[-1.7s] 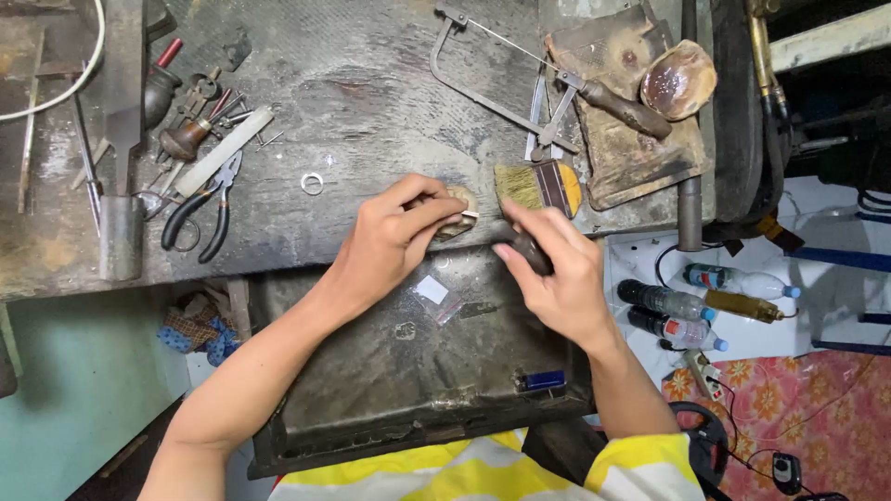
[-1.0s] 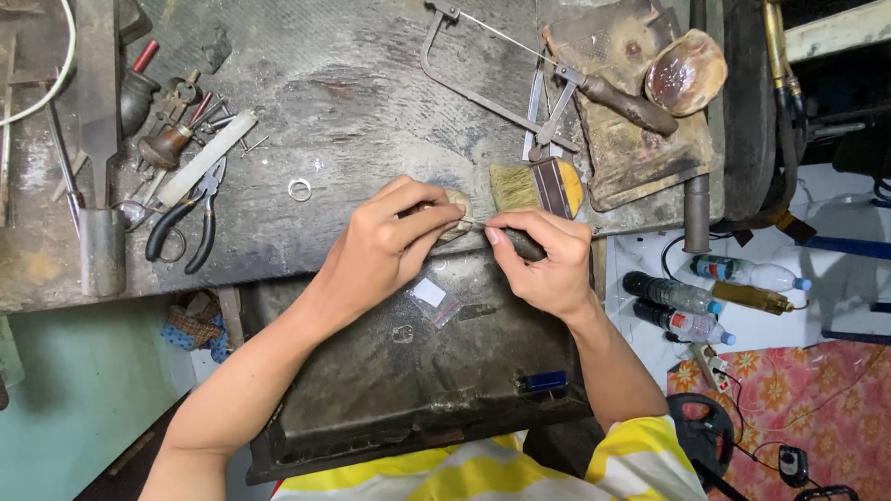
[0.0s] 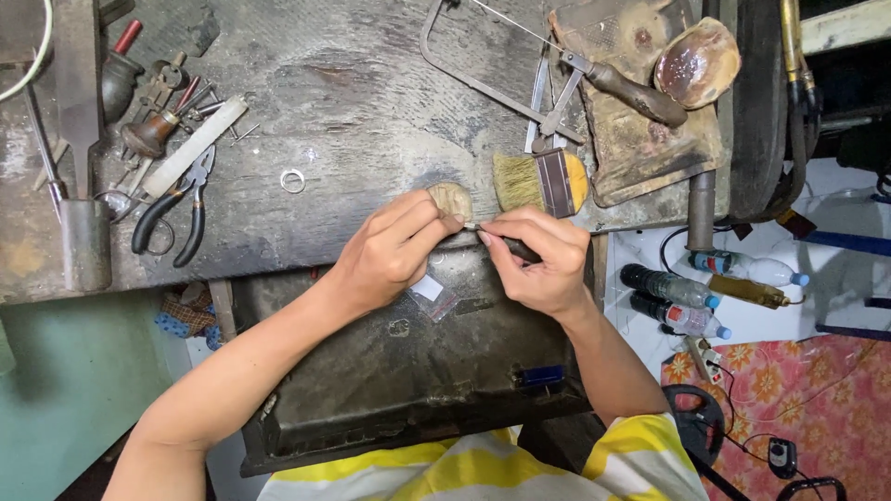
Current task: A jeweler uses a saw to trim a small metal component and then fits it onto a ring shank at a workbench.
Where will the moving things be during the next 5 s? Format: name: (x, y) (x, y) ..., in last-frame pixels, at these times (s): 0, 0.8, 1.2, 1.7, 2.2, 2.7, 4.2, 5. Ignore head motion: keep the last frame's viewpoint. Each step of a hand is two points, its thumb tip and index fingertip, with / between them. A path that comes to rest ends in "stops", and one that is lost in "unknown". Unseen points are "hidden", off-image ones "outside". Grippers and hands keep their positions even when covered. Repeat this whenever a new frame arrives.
dark-handled graver tool: (515, 246) (517, 241) (512, 243) (517, 229) (515, 214) (515, 224) (504, 245) (503, 253)
left hand: (430, 241)/(453, 230) (430, 243)/(446, 238) (431, 237)/(445, 236) (430, 230)/(445, 237) (432, 230)/(443, 241) (429, 226)/(443, 239) (444, 224)/(452, 226) (426, 231)/(451, 229)

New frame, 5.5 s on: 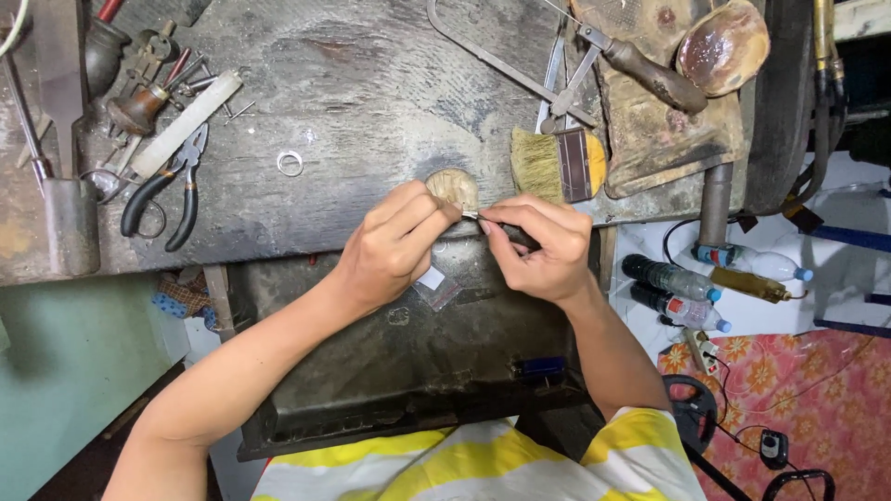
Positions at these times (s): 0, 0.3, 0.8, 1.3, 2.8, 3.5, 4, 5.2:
dark-handled graver tool: (515, 235) (513, 240) (516, 238) (517, 245) (522, 223) (524, 225) (523, 226) (546, 229)
left hand: (423, 227)/(458, 217) (422, 226)/(455, 219) (427, 233)/(454, 220) (437, 235)/(461, 217) (453, 226)/(462, 215) (458, 220)/(464, 212) (448, 221)/(463, 212) (450, 212)/(460, 211)
right hand: (484, 211)/(480, 219) (485, 216)/(479, 223) (486, 213)/(484, 225) (491, 220)/(486, 230) (501, 205)/(499, 219) (501, 209)/(497, 219) (498, 207)/(493, 219) (513, 206)/(504, 194)

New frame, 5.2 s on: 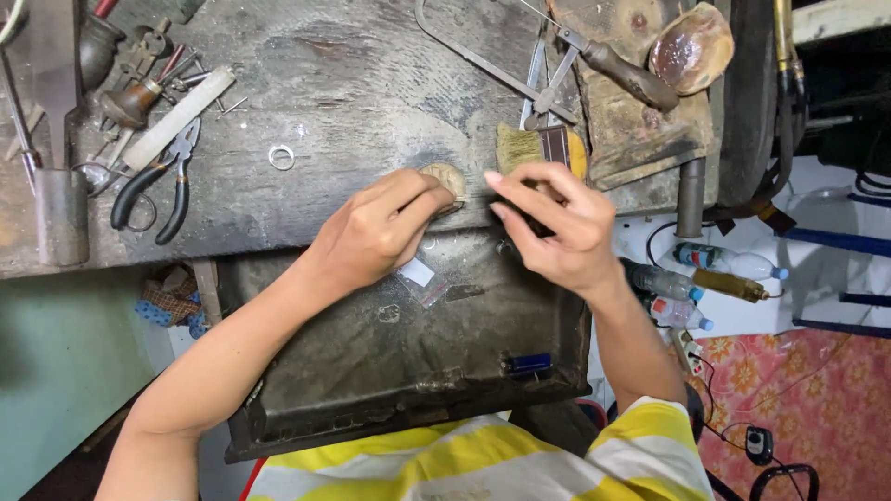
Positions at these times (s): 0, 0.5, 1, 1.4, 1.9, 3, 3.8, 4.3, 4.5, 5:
silver ring with setting: (452, 207) (440, 184) (422, 197) (441, 190) (453, 202) stops
dark-handled graver tool: (530, 217) (491, 192) (487, 207) (508, 211) (509, 227) (509, 216) (530, 210) (510, 194) (522, 224) (517, 226)
left hand: (438, 201)/(448, 201) (437, 197)/(438, 183) (427, 211)/(421, 196) (427, 195)/(438, 188) (437, 191)/(446, 197) stops
right hand: (499, 197)/(490, 184) (458, 181)/(446, 171) (461, 183)/(447, 171) (473, 190)/(479, 175) (476, 201)/(473, 204) (474, 195)/(470, 202) (498, 181)/(496, 168) (475, 191)/(471, 190) (491, 207)/(484, 199) (484, 199)/(474, 209)

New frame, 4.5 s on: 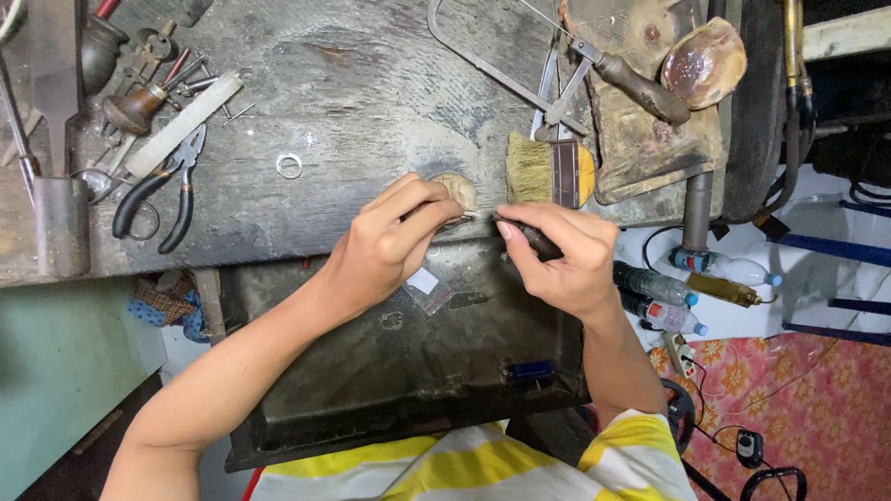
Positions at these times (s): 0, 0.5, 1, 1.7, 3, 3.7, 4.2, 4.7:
dark-handled graver tool: (535, 238) (529, 241) (519, 240) (509, 245) (505, 246) (523, 225) (533, 241) (529, 238)
left hand: (448, 210)/(461, 215) (447, 207)/(459, 213) (437, 208)/(458, 213) (432, 210)/(457, 216) (441, 211)/(461, 210) (451, 207)/(463, 210) (440, 204)/(454, 215) (430, 206)/(454, 217)
right hand: (502, 220)/(496, 213) (497, 213)/(486, 222) (491, 213)/(487, 222) (491, 223)/(484, 224) (491, 224)/(487, 226) (484, 212)/(481, 205) (503, 218)/(495, 209) (492, 211)/(482, 216)

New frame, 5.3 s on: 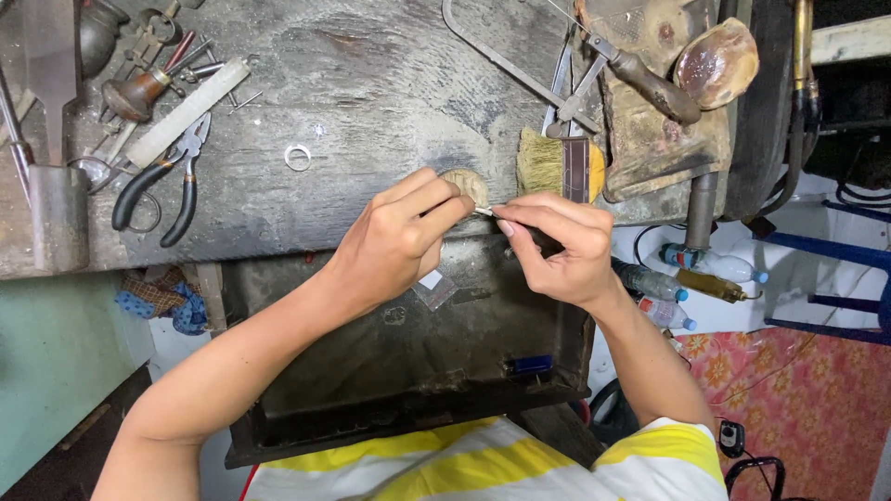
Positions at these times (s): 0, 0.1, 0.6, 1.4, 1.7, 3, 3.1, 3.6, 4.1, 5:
dark-handled graver tool: (540, 239) (540, 239) (539, 234) (528, 229) (528, 225) (523, 229) (523, 220) (521, 241) (516, 245) (531, 234)
left hand: (443, 204)/(467, 215) (442, 204)/(466, 215) (442, 207)/(469, 213) (452, 208)/(474, 211) (451, 205)/(474, 211) (454, 208)/(474, 210) (453, 209)/(472, 211) (455, 207)/(469, 212) (453, 209)/(469, 213) (461, 200)/(471, 205)
right hand: (503, 212)/(493, 216) (502, 213)/(494, 215) (504, 213)/(503, 217) (507, 214)/(509, 223) (507, 212)/(507, 221) (510, 216)/(515, 227) (511, 215)/(512, 225) (501, 218)/(501, 224) (500, 223)/(497, 229) (502, 216)/(499, 220)

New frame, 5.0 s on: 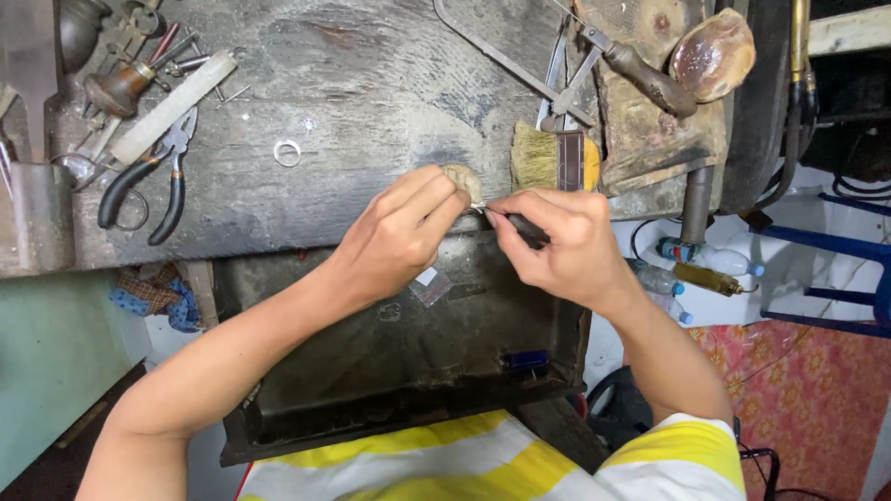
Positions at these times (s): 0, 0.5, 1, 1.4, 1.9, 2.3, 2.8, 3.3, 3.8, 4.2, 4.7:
silver ring with setting: (475, 206) (475, 206) (478, 204) (451, 211) (451, 227) (460, 239) (461, 245) (463, 241) (468, 213) stops
dark-handled graver tool: (525, 230) (524, 216) (529, 217) (493, 198) (491, 214) (505, 230) (505, 233) (505, 234) (544, 235) (530, 238) (527, 237)
left hand: (454, 195)/(464, 201) (459, 199)/(466, 206) (460, 201)/(465, 207) (460, 232)/(449, 209) (466, 255)/(453, 229) (462, 239)/(469, 236) (460, 236)/(473, 238) (457, 232)/(477, 231) (458, 196)/(460, 202) (453, 200)/(467, 211) (453, 200)/(464, 210)
right hand: (495, 211)/(493, 215) (501, 206)/(493, 215) (488, 206)/(491, 189) (470, 200)/(455, 191) (470, 220)/(456, 200) (475, 233)/(472, 225) (475, 235)/(472, 229) (467, 245)/(475, 230) (507, 203)/(501, 188) (496, 212)/(495, 214) (496, 210)/(493, 217)

